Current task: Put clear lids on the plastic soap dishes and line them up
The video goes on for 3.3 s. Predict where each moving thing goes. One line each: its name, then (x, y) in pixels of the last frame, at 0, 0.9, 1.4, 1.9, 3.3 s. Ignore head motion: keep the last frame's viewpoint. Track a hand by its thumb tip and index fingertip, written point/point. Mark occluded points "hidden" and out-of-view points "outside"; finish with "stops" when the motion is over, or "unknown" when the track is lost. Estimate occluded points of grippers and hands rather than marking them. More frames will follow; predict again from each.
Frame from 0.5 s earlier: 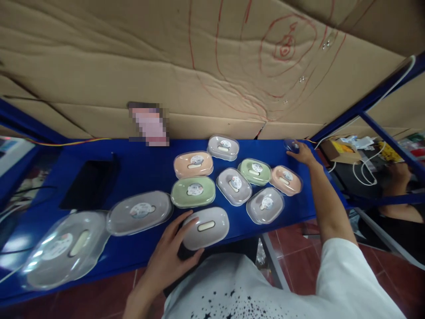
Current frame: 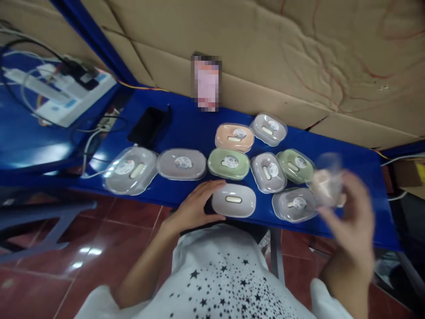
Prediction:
cream soap dish base: (234, 202) (230, 205) (229, 193) stops
grey slotted soap dish tray: (234, 200) (228, 203) (229, 193) stops
clear plastic lid: (327, 180) (230, 202) (229, 192) stops
grey lidded soap dish: (131, 170) (131, 170) (131, 170) (144, 162) (203, 158)
grey lidded soap dish: (295, 204) (295, 204) (295, 204) (296, 201) (304, 168)
left hand: (223, 218)/(226, 184) (222, 223)/(227, 184) (170, 201)/(156, 187) (176, 183)/(158, 161) (216, 173)/(210, 155)
right hand: (312, 199)/(333, 175) (235, 220)/(226, 203) (256, 213)/(262, 198) (291, 205)/(308, 190) (303, 188)/(316, 159)

